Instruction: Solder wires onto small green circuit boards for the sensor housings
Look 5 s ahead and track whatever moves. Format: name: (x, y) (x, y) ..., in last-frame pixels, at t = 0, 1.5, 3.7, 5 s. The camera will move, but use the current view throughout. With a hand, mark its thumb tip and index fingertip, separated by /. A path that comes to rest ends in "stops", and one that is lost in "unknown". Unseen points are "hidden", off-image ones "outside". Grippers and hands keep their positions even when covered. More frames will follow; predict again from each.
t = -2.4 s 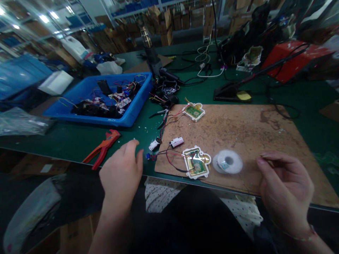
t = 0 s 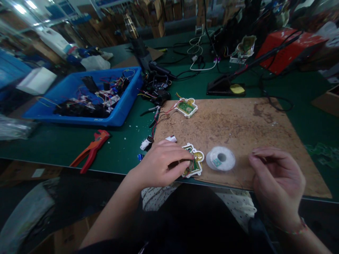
black and red soldering iron: (260, 59) (260, 59) (293, 170) (272, 169)
white sensor housing with green board and wires: (192, 162) (192, 163) (195, 167) (200, 170)
left hand: (189, 164)/(195, 161) (187, 154)/(188, 149) (209, 166)/(209, 169) (213, 168)/(214, 170)
right hand: (249, 157)/(256, 155) (248, 157)/(256, 157) (307, 167)/(289, 168) (283, 160)/(280, 171)

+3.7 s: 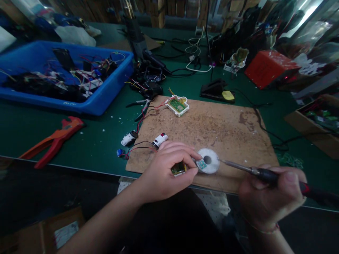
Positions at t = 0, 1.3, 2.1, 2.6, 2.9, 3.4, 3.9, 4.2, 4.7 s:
black and red soldering iron: (269, 176) (250, 174) (247, 172) (246, 172) (246, 172) (252, 175) (276, 174) (231, 156) (227, 156)
white sensor housing with green board and wires: (179, 168) (184, 171) (184, 171) (184, 170) (184, 171) (184, 171) (184, 171) (184, 171) (174, 162)
left hand: (194, 168)/(194, 172) (197, 170)/(199, 173) (197, 170)/(198, 173) (197, 170)/(198, 173) (197, 170)/(198, 173) (197, 170)/(198, 172) (197, 170)/(199, 174) (197, 171)/(199, 174) (163, 150)/(168, 143)
right hand: (279, 175)/(264, 174) (262, 167)/(258, 177) (255, 167)/(255, 176) (256, 168)/(256, 176) (256, 169)/(256, 176) (264, 170)/(262, 176) (256, 163)/(272, 153) (203, 169)/(231, 142) (203, 168)/(227, 141)

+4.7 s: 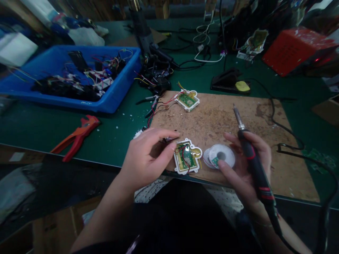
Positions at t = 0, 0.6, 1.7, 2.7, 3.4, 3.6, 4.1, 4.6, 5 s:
black and red soldering iron: (249, 152) (248, 152) (249, 154) (313, 162) (278, 170) (275, 169) (272, 168) stops
white sensor housing with green board and wires: (187, 157) (188, 162) (191, 163) (196, 167) stops
left hand: (176, 145)/(180, 139) (195, 150)/(197, 149) (209, 164)/(208, 166) (208, 167)/(210, 171) stops
right hand: (216, 164)/(244, 136) (216, 164)/(242, 136) (217, 164)/(242, 137) outside/(291, 143) (285, 162)/(275, 168) (282, 162)/(274, 169) (277, 159)/(271, 167) stops

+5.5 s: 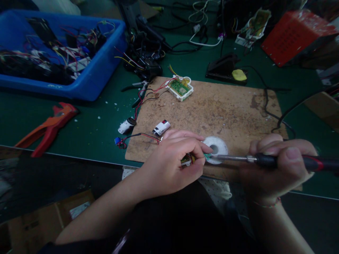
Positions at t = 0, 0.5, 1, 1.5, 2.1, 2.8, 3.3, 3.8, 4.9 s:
black and red soldering iron: (274, 162) (262, 154) (251, 146) (249, 143) (242, 148) (242, 146) (241, 146) (239, 146) (245, 146)
white sensor housing with green board and wires: (186, 160) (187, 160) (186, 161) (178, 154) (181, 155) (181, 154) (181, 156) (178, 155) (177, 155)
left hand: (200, 161)/(202, 164) (201, 160)/(202, 163) (201, 161)/(203, 164) (177, 153)/(179, 150) (182, 152)/(186, 152) (181, 152)/(185, 151) (181, 152)/(187, 152) (176, 158)/(183, 160) (181, 151)/(182, 149)

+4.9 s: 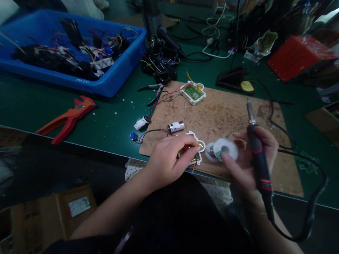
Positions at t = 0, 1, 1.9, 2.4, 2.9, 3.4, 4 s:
black and red soldering iron: (257, 148) (258, 149) (292, 160) (301, 155) (294, 161) (282, 163) (276, 161)
white sensor housing with green board and wires: (193, 152) (200, 158) stops
left hand: (197, 149)/(198, 147) (213, 159)/(214, 162) (213, 159)/(213, 161) stops
right hand: (220, 157)/(256, 130) (220, 156)/(255, 131) (265, 154)/(285, 137) (335, 153)/(296, 153) (317, 155)/(291, 158) (290, 154)/(284, 161) (284, 151)/(279, 161)

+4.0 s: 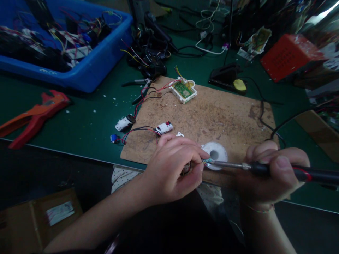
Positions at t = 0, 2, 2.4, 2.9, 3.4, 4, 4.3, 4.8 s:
black and red soldering iron: (266, 170) (297, 167) (248, 157) (246, 156) stops
white sensor housing with green board and wires: (186, 168) (186, 169) (185, 168) (177, 153) (178, 157) (177, 153) stops
left hand: (199, 165)/(198, 170) (199, 165)/(198, 170) (199, 166)/(200, 169) (172, 164)/(182, 166) (178, 160)/(182, 158) (180, 169)/(188, 166) (181, 162)/(192, 160) (174, 164)/(184, 165)
right hand: (275, 159)/(270, 169) (277, 150)/(289, 143) (210, 163)/(245, 134) (209, 161)/(241, 134) (208, 162)/(240, 134) stops

